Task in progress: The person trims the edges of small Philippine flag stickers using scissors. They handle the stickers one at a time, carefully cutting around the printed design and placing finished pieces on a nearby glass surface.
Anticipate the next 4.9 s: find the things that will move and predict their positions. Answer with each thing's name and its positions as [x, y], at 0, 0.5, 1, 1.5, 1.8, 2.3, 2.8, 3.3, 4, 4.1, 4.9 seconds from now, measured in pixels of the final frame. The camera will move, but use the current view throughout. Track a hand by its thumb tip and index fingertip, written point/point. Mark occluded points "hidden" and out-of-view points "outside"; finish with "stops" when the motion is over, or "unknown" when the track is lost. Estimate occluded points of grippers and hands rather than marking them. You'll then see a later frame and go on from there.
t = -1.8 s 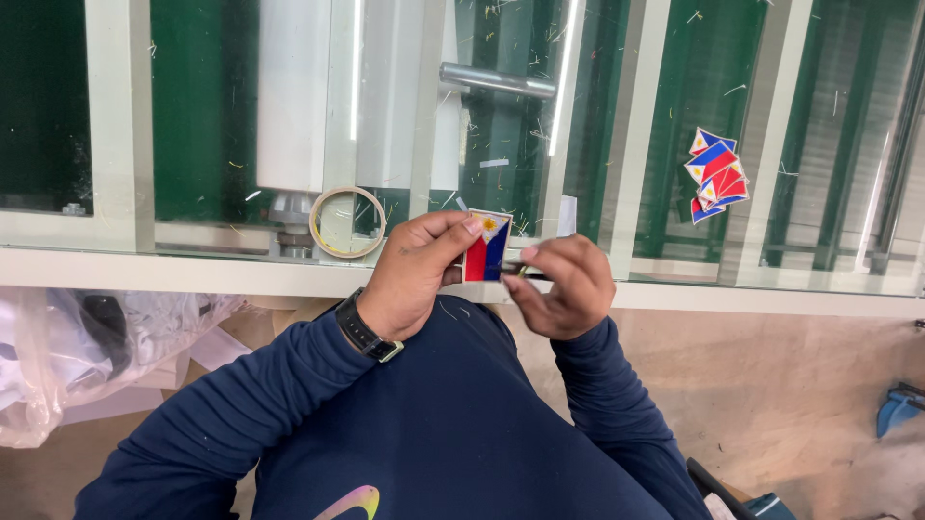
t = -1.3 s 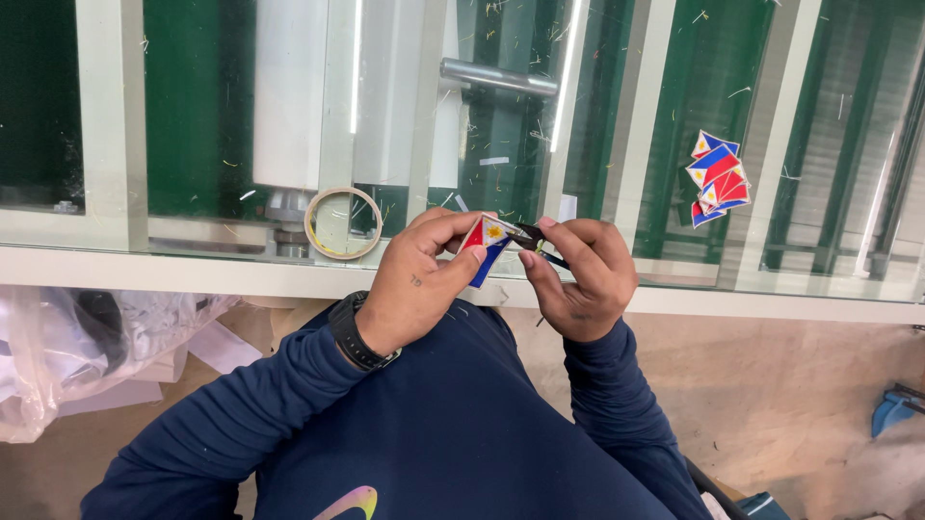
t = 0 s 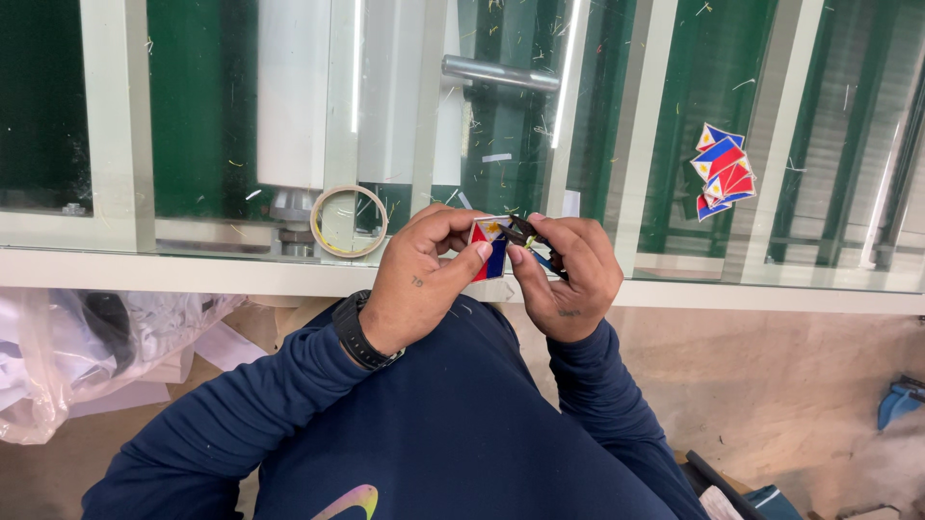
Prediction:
Philippine flag sticker: [488, 247] [492, 247] [493, 245] [492, 250] [491, 244] [493, 244] [493, 242] [492, 262] [480, 259] [485, 260] [491, 267]
small black thread scissors: [526, 238] [529, 240] [526, 236] [521, 243] [522, 244] [524, 245] [516, 243] [523, 231] [577, 256] [570, 259] [545, 262]
left hand: [486, 248]/[491, 219] [488, 249]/[496, 222] [490, 250]/[496, 221] [477, 233]/[490, 224] [479, 236]/[494, 216] [480, 237]/[498, 233] [479, 238]/[490, 245] [478, 234]/[478, 245] [481, 268]/[501, 241] [483, 274]/[503, 249] [490, 286]/[514, 255]
right hand: [514, 243]/[536, 218] [516, 244]/[539, 221] [512, 242]/[537, 219] [506, 244]/[532, 224] [500, 246]/[530, 225] [502, 242]/[535, 227] [506, 240]/[523, 231] [507, 241]/[512, 222] [555, 261]/[581, 230] [554, 266]/[575, 237] [545, 275]/[556, 243]

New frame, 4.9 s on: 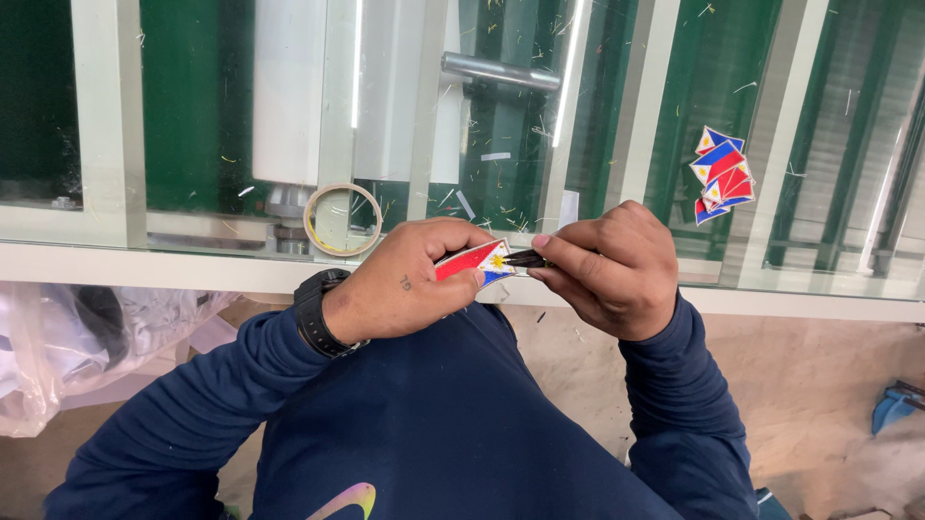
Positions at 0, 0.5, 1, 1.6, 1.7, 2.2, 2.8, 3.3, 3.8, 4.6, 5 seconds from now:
Philippine flag sticker: [476, 261] [478, 262] [477, 264] [481, 259] [483, 259] [483, 258] [481, 254] [486, 253] [483, 254] [483, 259] [470, 235]
small black thread scissors: [529, 259] [531, 261] [529, 263] [554, 253] [552, 252] [549, 251] [546, 247] [542, 244] [528, 242] [549, 235] [531, 213]
left hand: [474, 280]/[500, 251] [480, 280]/[503, 256] [479, 280]/[502, 260] [479, 277]/[505, 257] [482, 278]/[505, 258] [482, 272]/[502, 249] [480, 266]/[502, 245] [486, 266]/[508, 243] [486, 267]/[507, 240] [493, 275]/[493, 250] [467, 251]/[482, 233]
right hand: [529, 271]/[540, 239] [529, 271]/[543, 243] [529, 273]/[542, 244] [539, 262]/[561, 232] [539, 257]/[561, 230] [538, 257]/[553, 228] [533, 259]/[548, 222] [527, 252]/[546, 219] [525, 251]/[539, 225] [526, 247]/[522, 251] [527, 221]/[512, 209]

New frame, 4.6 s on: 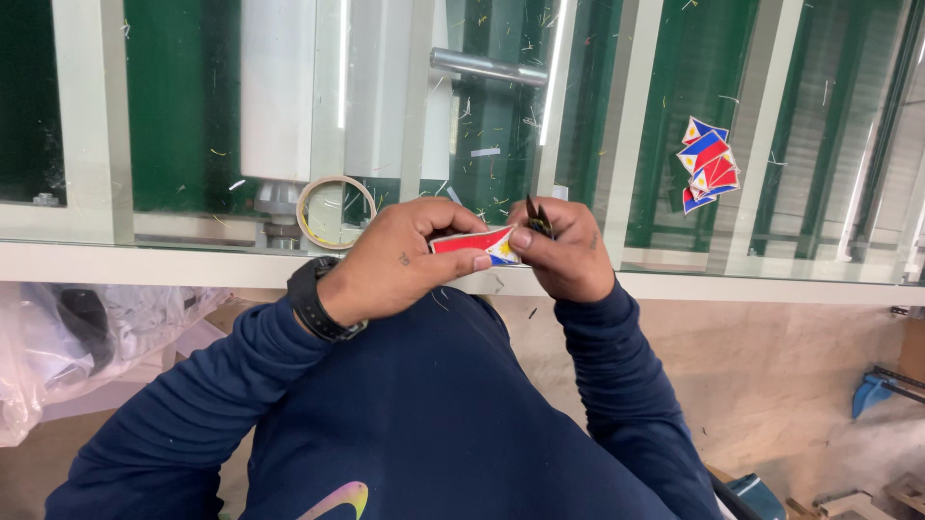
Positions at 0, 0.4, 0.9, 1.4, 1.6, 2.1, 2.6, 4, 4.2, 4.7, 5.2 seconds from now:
Philippine flag sticker: [476, 244] [463, 222] [456, 217] [456, 224] [467, 237] [462, 231] [472, 232] [466, 224] [475, 224] [473, 221] [482, 199]
small black thread scissors: [538, 221] [520, 200] [507, 225] [498, 229] [499, 230] [512, 234] [501, 236] [510, 211] [527, 201] [528, 201] [541, 198]
left hand: [486, 258]/[485, 236] [459, 237]/[474, 220] [457, 236]/[466, 206] [460, 240]/[467, 220] [459, 233]/[468, 240] [445, 215]/[459, 241] [459, 228]/[466, 241] [465, 223]/[469, 205] [354, 122]/[412, 148] [442, 217]/[444, 218] [451, 216]/[452, 201]
right hand: [516, 233]/[512, 237] [517, 207]/[503, 197] [495, 229]/[516, 205] [487, 230]/[508, 207] [488, 230]/[510, 213] [497, 247]/[521, 216] [487, 245]/[506, 215] [486, 213]/[487, 212] [503, 208]/[502, 214] [504, 205]/[501, 208] [514, 204]/[510, 200]

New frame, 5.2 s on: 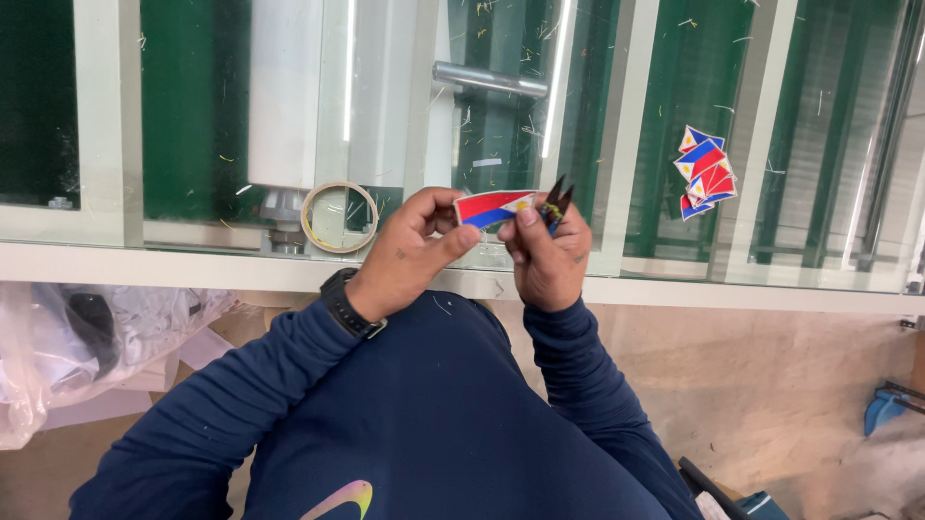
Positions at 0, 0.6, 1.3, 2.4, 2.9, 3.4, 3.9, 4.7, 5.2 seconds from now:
Philippine flag sticker: [493, 208] [473, 216] [476, 224] [464, 222] [462, 215] [467, 226] stops
small black thread scissors: [555, 207] [531, 205] [542, 202] [543, 223] [575, 212] [562, 221] [513, 249] stops
left hand: [461, 225]/[462, 210] [479, 213]/[475, 209] [478, 217]/[468, 216] [477, 237]/[468, 208] [475, 234]/[466, 193] [479, 241]/[472, 206] stops
right hand: [527, 214]/[523, 210] [508, 204]/[505, 208] [507, 206]/[503, 214] [496, 228]/[496, 233] [561, 215]/[538, 213] [530, 225]/[525, 228] [520, 259]/[511, 241] [513, 262]/[506, 241] [510, 260]/[505, 241]

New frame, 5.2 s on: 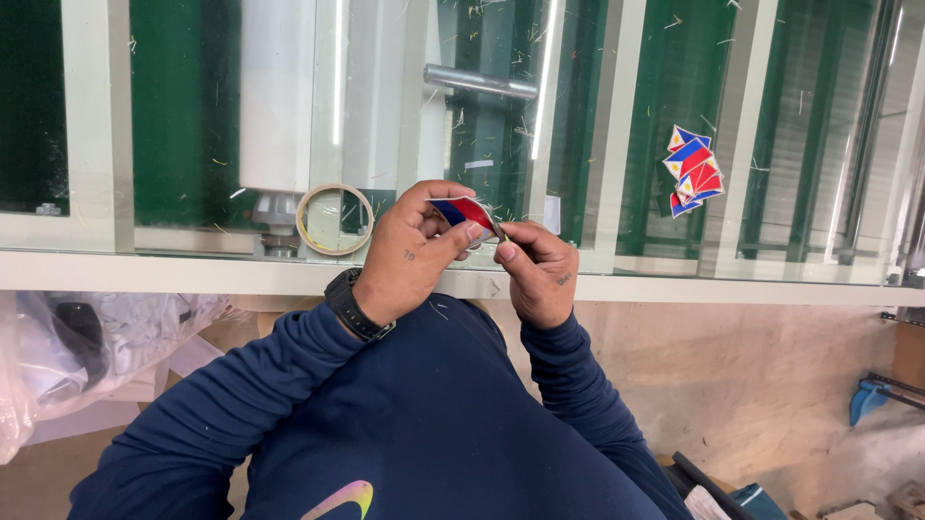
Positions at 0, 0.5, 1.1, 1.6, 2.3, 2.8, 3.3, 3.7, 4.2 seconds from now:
small black thread scissors: [500, 234] [501, 231] [502, 225] [499, 228] [501, 224] [499, 219] [498, 216] stops
left hand: [475, 230]/[468, 193] [475, 228]/[467, 191] [484, 234]/[480, 216] stops
right hand: [503, 246]/[497, 229] [500, 244]/[496, 224] [497, 235]/[495, 212] [491, 236]/[493, 212] [490, 235]/[496, 205] [494, 230]/[497, 203] stops

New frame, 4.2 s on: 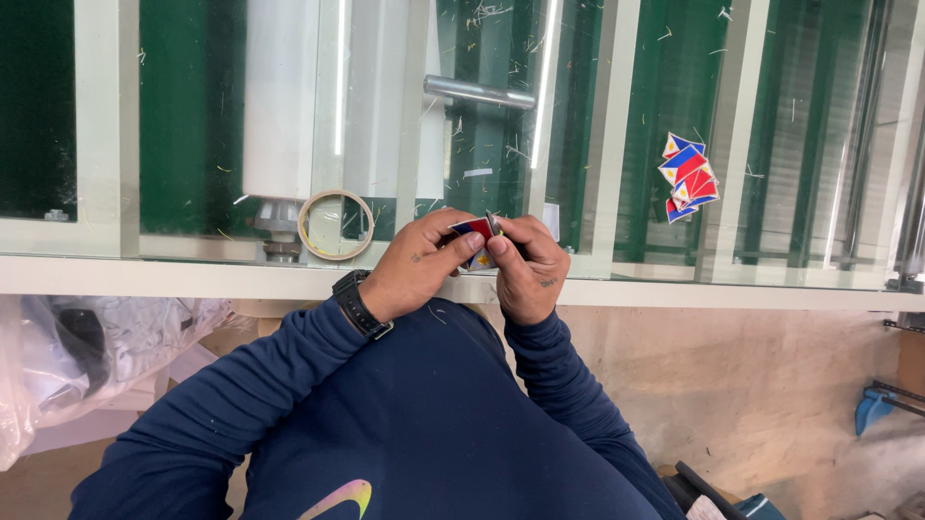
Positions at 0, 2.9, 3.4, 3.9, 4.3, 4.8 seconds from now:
Philippine flag sticker: [474, 235] hidden hidden hidden [387, 262] [405, 260]
small black thread scissors: [494, 227] [499, 242] [503, 239] [501, 236] [485, 238] [490, 247]
right hand: [493, 240]/[495, 220] [494, 229]/[488, 256] [504, 229]/[497, 256] [478, 239]/[471, 235] [472, 231]/[448, 232] [466, 250]/[450, 244]

